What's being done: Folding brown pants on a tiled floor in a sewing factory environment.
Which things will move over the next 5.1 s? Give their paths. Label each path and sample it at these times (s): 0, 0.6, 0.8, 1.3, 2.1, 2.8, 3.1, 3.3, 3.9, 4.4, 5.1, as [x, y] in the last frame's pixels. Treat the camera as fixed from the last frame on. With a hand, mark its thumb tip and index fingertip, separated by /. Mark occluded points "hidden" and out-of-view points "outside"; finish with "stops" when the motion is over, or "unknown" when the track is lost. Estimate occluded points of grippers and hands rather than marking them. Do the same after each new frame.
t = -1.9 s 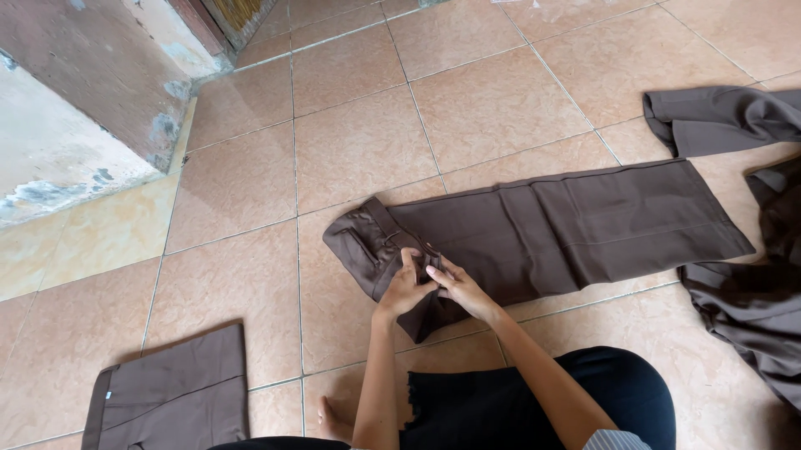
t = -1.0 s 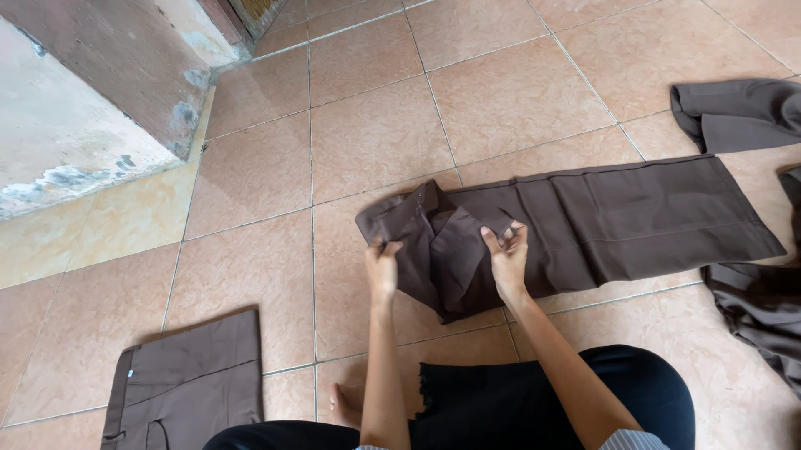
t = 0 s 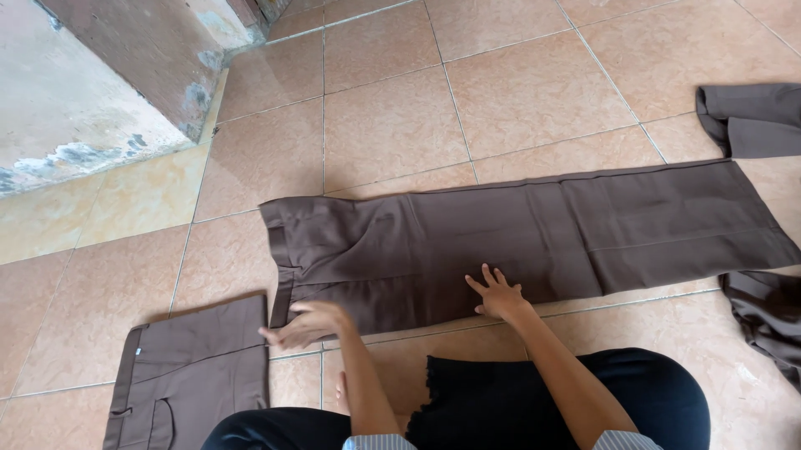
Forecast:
brown pants: [519, 247] [519, 247] [519, 247] [519, 247] [519, 247] [515, 251] [511, 251] [509, 250] [441, 254] stops
left hand: [292, 306]/[267, 330] [351, 302]/[320, 306] [441, 296]/[412, 278] [474, 299]/[449, 278] [466, 299]/[444, 279] [463, 301]/[442, 281] [462, 300]/[441, 280] [465, 300]/[444, 280] [468, 295]/[447, 275] [456, 293]/[432, 275] [431, 264]/[432, 266]
right hand: [479, 307]/[471, 280] [479, 313]/[469, 283] [480, 313]/[470, 283] [544, 216]/[543, 190] [722, 253]/[752, 244] [737, 240]/[738, 256] [720, 269]/[743, 248] [765, 214]/[751, 222] [495, 253]/[496, 233] [470, 281]/[467, 276] [562, 239]/[578, 237]

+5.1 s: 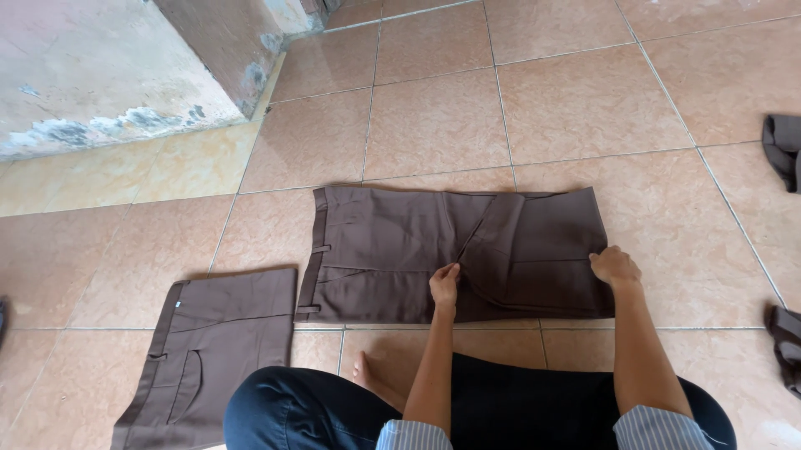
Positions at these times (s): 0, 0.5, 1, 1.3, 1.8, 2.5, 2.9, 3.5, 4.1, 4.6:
brown pants: [461, 256] [475, 264] [536, 301] [494, 291] [468, 296] [469, 296] [471, 298] [475, 258] [469, 284] [477, 286]
left hand: [451, 266]/[452, 268] [485, 310]/[465, 282] [529, 286]/[531, 284] [471, 248]/[453, 234] [405, 259]/[395, 236] [399, 292]/[385, 288] [416, 287]/[400, 283] [375, 264]/[368, 244] [401, 297]/[379, 288] [432, 280]/[408, 271]
right hand: [593, 259]/[611, 259] [635, 244]/[634, 241] [648, 225]/[653, 211] [471, 289]/[470, 278] [468, 297]/[462, 289] [543, 275]/[549, 277] [537, 273]/[551, 271] [594, 258]/[590, 258] [538, 295]/[555, 275] [531, 311]/[546, 286]

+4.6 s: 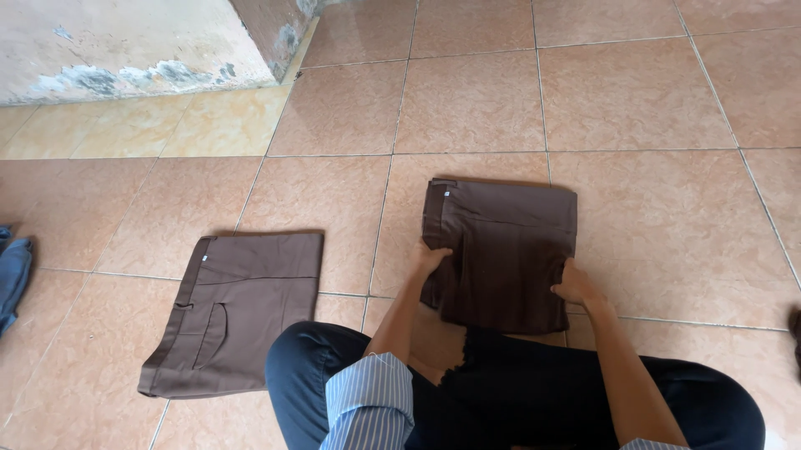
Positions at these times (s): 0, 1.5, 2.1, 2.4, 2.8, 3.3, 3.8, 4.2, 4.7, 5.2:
brown pants: [501, 256] [213, 314] [237, 307] [249, 300] [272, 307] stops
brown pants with pink inner label: hidden hidden hidden hidden hidden outside outside outside outside [653, 255]
left hand: [454, 250]/[431, 241] [300, 316]/[277, 300] [302, 288]/[296, 266] [335, 301]/[328, 278] unknown
right hand: [549, 287]/[565, 265] [554, 305]/[553, 291] [532, 292]/[529, 278] [544, 307]/[542, 296] [555, 308]/[554, 298] [607, 275]/[608, 264] outside outside [791, 216]/[793, 186] [476, 307]/[467, 305]

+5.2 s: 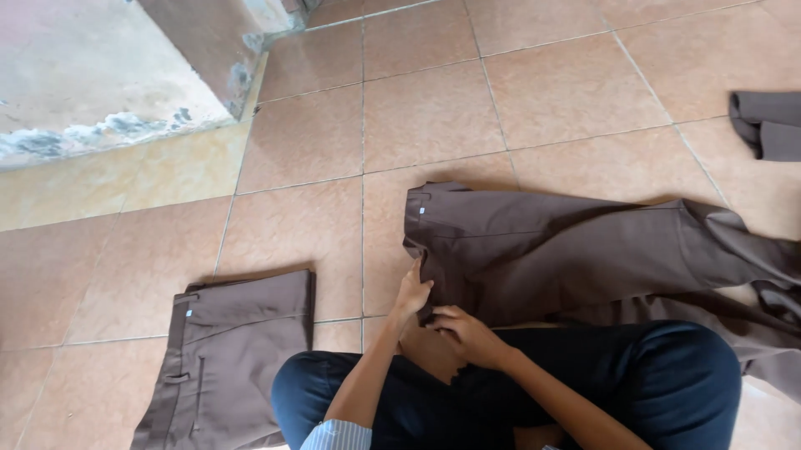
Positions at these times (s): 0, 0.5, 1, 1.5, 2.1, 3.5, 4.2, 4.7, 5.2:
brown pants with pink inner label: [595, 260] [593, 269] [589, 274] [607, 276] [607, 277] [555, 262] [555, 260] [555, 261] [475, 272]
left hand: [434, 280]/[422, 256] [464, 284]/[480, 271] [444, 273]/[430, 258] [476, 289]/[469, 283] [430, 284]/[456, 260] [424, 251]/[405, 237] [462, 278]/[451, 259] [443, 268]/[433, 253] [328, 225]/[326, 227]
right hand: [443, 333]/[435, 333] [479, 289]/[490, 271] [591, 252]/[584, 244] [554, 266]/[585, 215] [478, 327]/[497, 323] [507, 263]/[502, 256] [492, 274]/[498, 292] [488, 271]/[490, 250] [452, 375]/[456, 312]

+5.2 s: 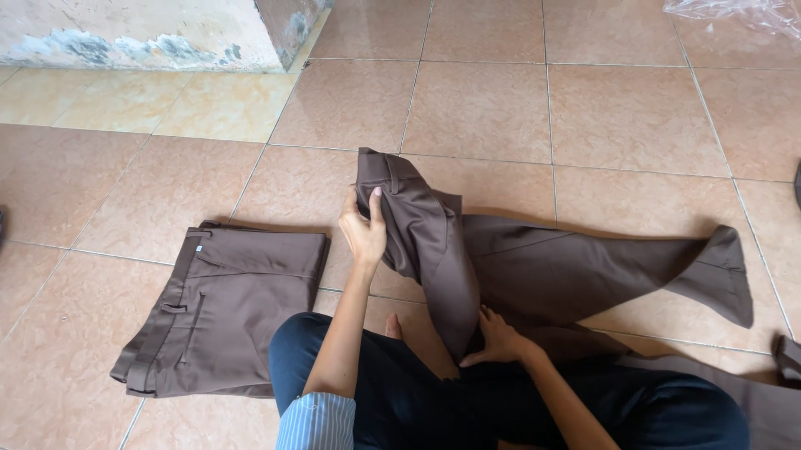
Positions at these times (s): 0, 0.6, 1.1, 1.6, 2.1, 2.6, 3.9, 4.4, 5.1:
brown pants with pink inner label: [526, 269] [541, 243] [528, 250] [497, 263] [496, 256] [484, 250] [484, 256] [480, 244] [456, 281]
left hand: [380, 188]/[377, 190] [356, 190]/[362, 187] [373, 203]/[363, 206] [303, 203]/[296, 211] [310, 204]/[301, 209] [322, 189]/[317, 194] [431, 324]/[455, 306] [438, 234]/[437, 238] [329, 239]/[336, 241]
right hand: [459, 365]/[475, 306] [693, 252]/[688, 243] [538, 300]/[553, 280] [601, 292]/[607, 296] [564, 271]/[589, 240] [494, 308]/[485, 290] [474, 326]/[477, 308] [530, 273]/[547, 259] [566, 300]/[572, 283]

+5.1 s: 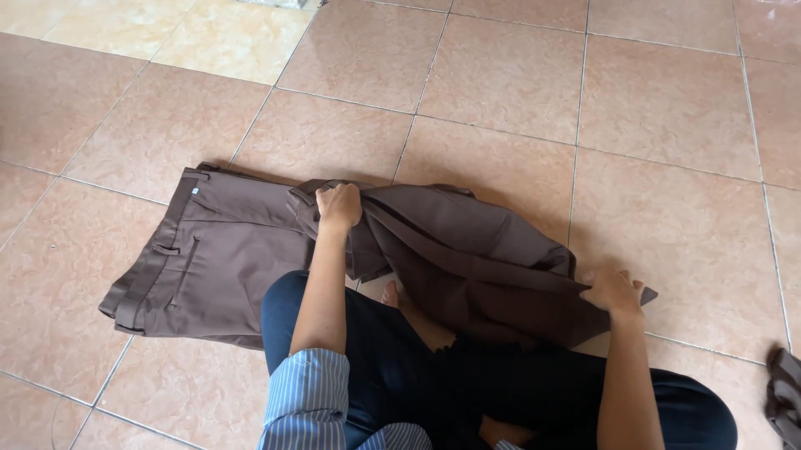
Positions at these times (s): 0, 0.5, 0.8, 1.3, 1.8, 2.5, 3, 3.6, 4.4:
brown pants with pink inner label: [469, 262] [464, 262] [445, 248] [431, 237] [425, 242] [444, 251] [430, 239] [444, 246] [431, 247]
left hand: [346, 205]/[352, 208] [389, 200]/[381, 191] [350, 178]/[346, 178] [470, 292]/[470, 277] [500, 268]/[493, 239] [435, 220]/[435, 225] [473, 274]/[490, 247] [458, 282]/[475, 275] [511, 251]/[519, 246]
right hand: [579, 294]/[586, 278] [559, 296]/[566, 279] [515, 331]/[516, 320] [495, 284]/[503, 262] [549, 257]/[549, 254] [602, 263]/[603, 244] [542, 289]/[547, 256] [548, 267]/[547, 257] [529, 261]/[527, 249]

